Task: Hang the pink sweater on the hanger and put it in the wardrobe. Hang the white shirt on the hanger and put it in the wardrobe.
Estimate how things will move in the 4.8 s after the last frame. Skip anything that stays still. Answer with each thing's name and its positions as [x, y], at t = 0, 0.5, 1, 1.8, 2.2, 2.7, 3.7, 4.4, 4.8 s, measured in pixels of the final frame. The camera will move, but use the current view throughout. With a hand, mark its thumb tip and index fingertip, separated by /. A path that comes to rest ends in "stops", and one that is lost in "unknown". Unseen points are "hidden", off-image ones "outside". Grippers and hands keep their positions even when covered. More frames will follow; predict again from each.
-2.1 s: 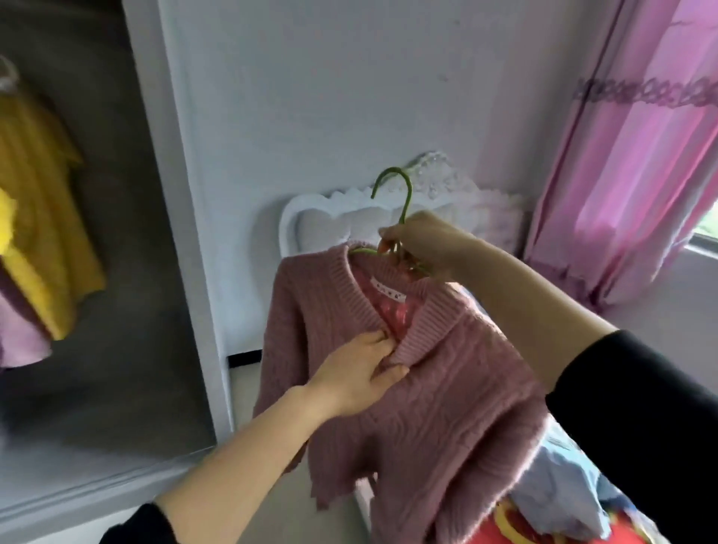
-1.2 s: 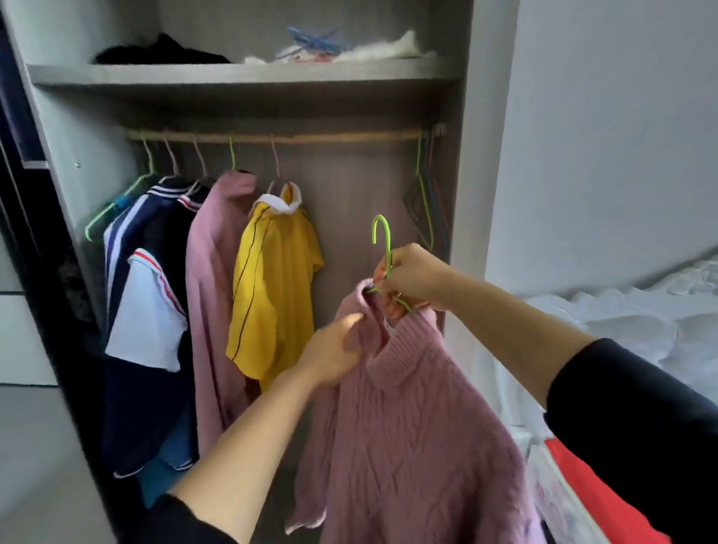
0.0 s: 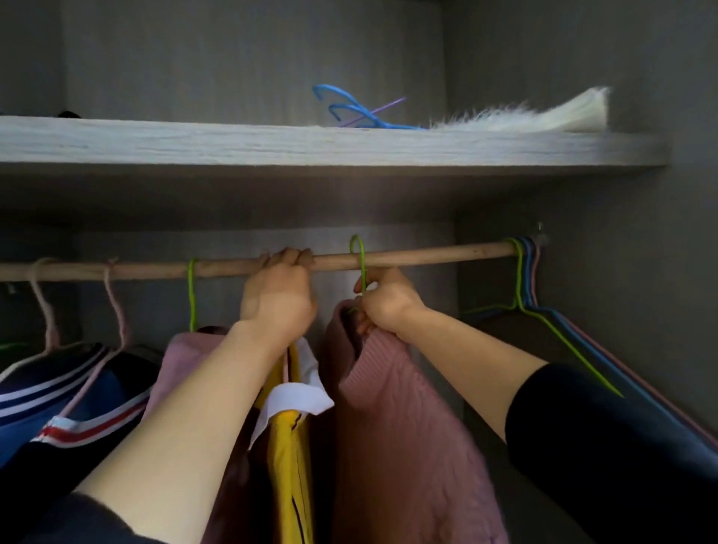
pink knit sweater: [404, 449] [396, 461] [396, 461] [396, 461] [396, 461] [396, 461] hidden hidden hidden
green hanger: [363, 286] [348, 259] [348, 259] [348, 259] [348, 259] hidden hidden hidden hidden
green hanger: [521, 308] [521, 308] [520, 315] [492, 327] [617, 426] hidden hidden hidden hidden
left hand: [306, 279]/[309, 245] [330, 265]/[320, 250] [399, 272]/[389, 252] [399, 288]/[389, 248] [477, 351]/[450, 302] unknown
right hand: [364, 299]/[357, 297] [401, 301]/[396, 298] [524, 311]/[516, 289] [470, 298]/[481, 324] [599, 409]/[648, 453] unknown

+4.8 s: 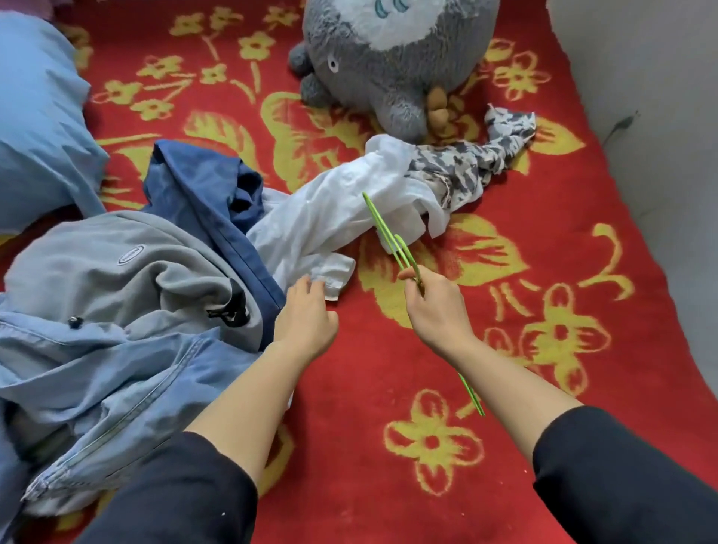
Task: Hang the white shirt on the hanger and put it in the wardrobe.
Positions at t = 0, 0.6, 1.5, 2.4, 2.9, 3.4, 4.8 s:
green hanger: [413, 275] [399, 274] [526, 377] hidden hidden outside hidden
white shirt: [337, 213] [342, 210] [395, 357] [395, 204] [475, 71] [421, 341] [401, 241]
left hand: [325, 306]/[320, 281] [310, 270]/[315, 266] [328, 226]/[324, 243] [421, 386]/[361, 320] [372, 225]/[404, 231] [340, 156]/[355, 233] [371, 341]/[363, 304]
right hand: [411, 277]/[398, 276] [402, 286]/[400, 296] [475, 283]/[503, 292] unknown

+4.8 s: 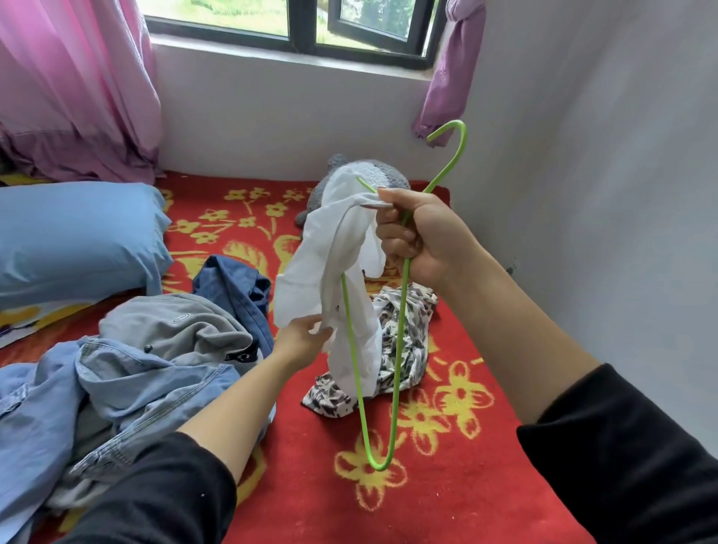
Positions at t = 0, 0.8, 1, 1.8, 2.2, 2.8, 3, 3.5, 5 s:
green hanger: [405, 269] [484, 247] [480, 260] [455, 325] [411, 315] [434, 244] [409, 250] [378, 293] [321, 260]
white shirt: [337, 275] [314, 305] [319, 305] [312, 328] [340, 331] [355, 311] [366, 330] [329, 341] [299, 343]
left hand: [329, 323]/[327, 317] [253, 237]/[222, 239] [228, 214]/[215, 237] [300, 189]/[296, 215] [365, 218]/[361, 246] [351, 296]/[368, 273] [357, 262]/[364, 248] [333, 281]/[320, 288] [271, 272]/[252, 288]
right hand: [378, 196]/[396, 204] [462, 204]/[471, 225] [462, 214]/[470, 238] [432, 317]/[416, 325] [377, 304]/[374, 315] [413, 246]/[415, 259] [395, 259]/[397, 269] [345, 338]/[343, 331] [367, 267]/[343, 261]

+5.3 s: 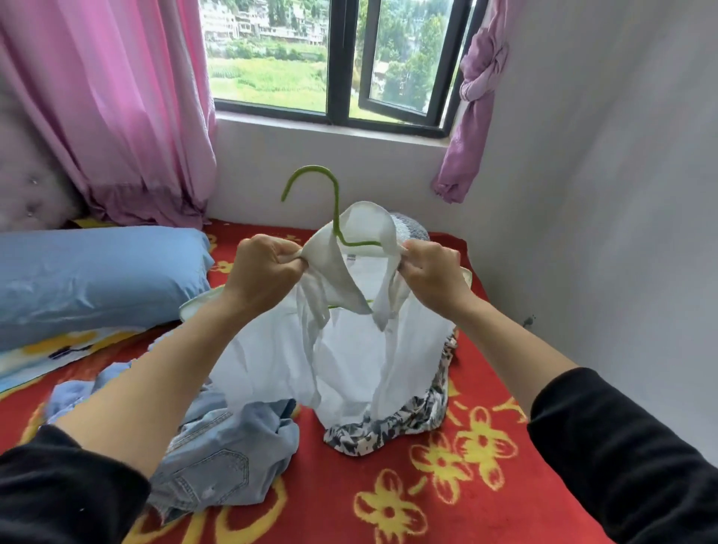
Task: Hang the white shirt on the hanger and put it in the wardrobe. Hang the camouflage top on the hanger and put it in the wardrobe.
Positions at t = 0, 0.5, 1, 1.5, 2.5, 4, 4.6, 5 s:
green hanger: [340, 241] outside hidden hidden hidden hidden hidden hidden
white shirt: [342, 342] [326, 373] hidden hidden hidden hidden hidden hidden
left hand: [300, 260]/[274, 270] [152, 84]/[156, 153] unknown
right hand: [396, 253]/[404, 269] [389, 48]/[404, 99] unknown

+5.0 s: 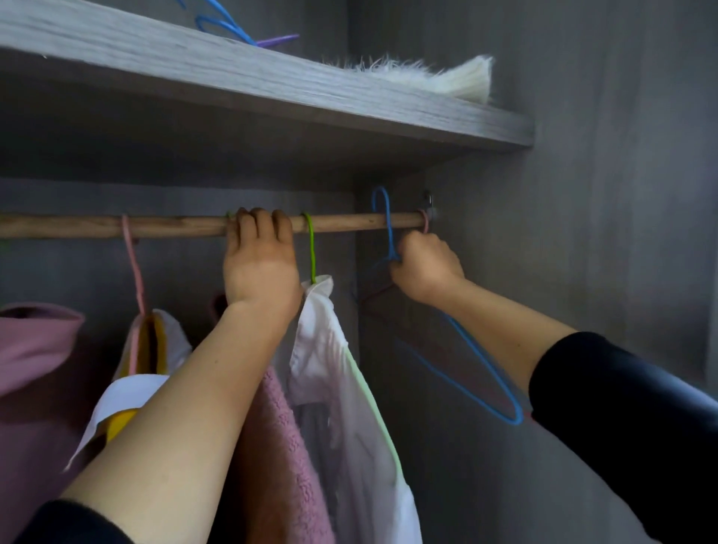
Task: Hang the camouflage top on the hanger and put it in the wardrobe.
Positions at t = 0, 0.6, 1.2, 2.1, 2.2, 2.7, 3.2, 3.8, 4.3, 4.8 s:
blue hanger: [398, 269] [412, 323] outside hidden hidden hidden hidden hidden hidden hidden
left hand: [299, 258]/[274, 208] [327, 307]/[308, 271] outside unknown
right hand: [397, 262]/[403, 253] [408, 314]/[428, 333] unknown

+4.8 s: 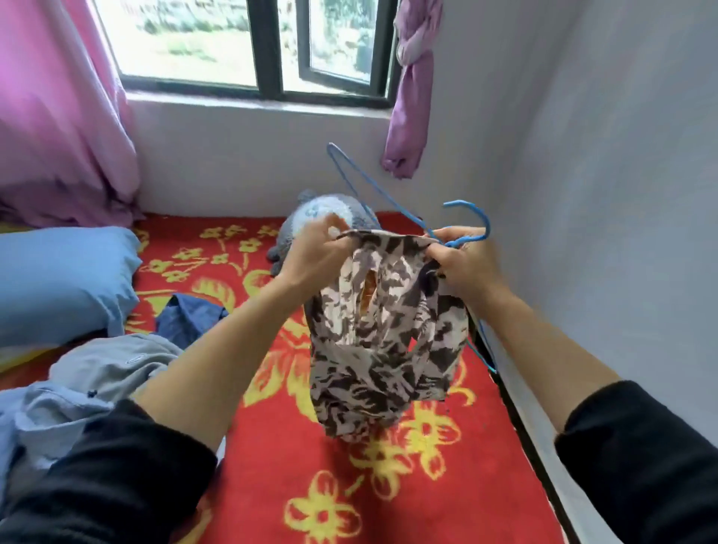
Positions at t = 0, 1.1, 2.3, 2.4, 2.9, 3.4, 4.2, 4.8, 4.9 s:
blue hanger: [432, 236] [434, 319] [345, 312] [324, 305] [271, 292] [264, 292] [258, 286] [248, 288] [248, 290]
camouflage top: [376, 331] [289, 401] [297, 424] [298, 420] [293, 399] [289, 404] [292, 405] [272, 409] [268, 401]
left hand: [357, 234]/[351, 237] [288, 230]/[256, 272] [296, 291]/[291, 299] [275, 286]/[265, 295] [226, 291]/[213, 314] [216, 311]/[220, 326] [213, 293]/[215, 312] [205, 305]/[209, 319] [198, 314]/[208, 320]
right hand: [425, 247]/[419, 246] [412, 302]/[412, 327] [322, 372]/[339, 369] [349, 362]/[361, 363] [421, 350]/[417, 352] [419, 360]/[416, 362] [407, 329]/[403, 320] [302, 388]/[293, 374] [279, 399]/[279, 370]

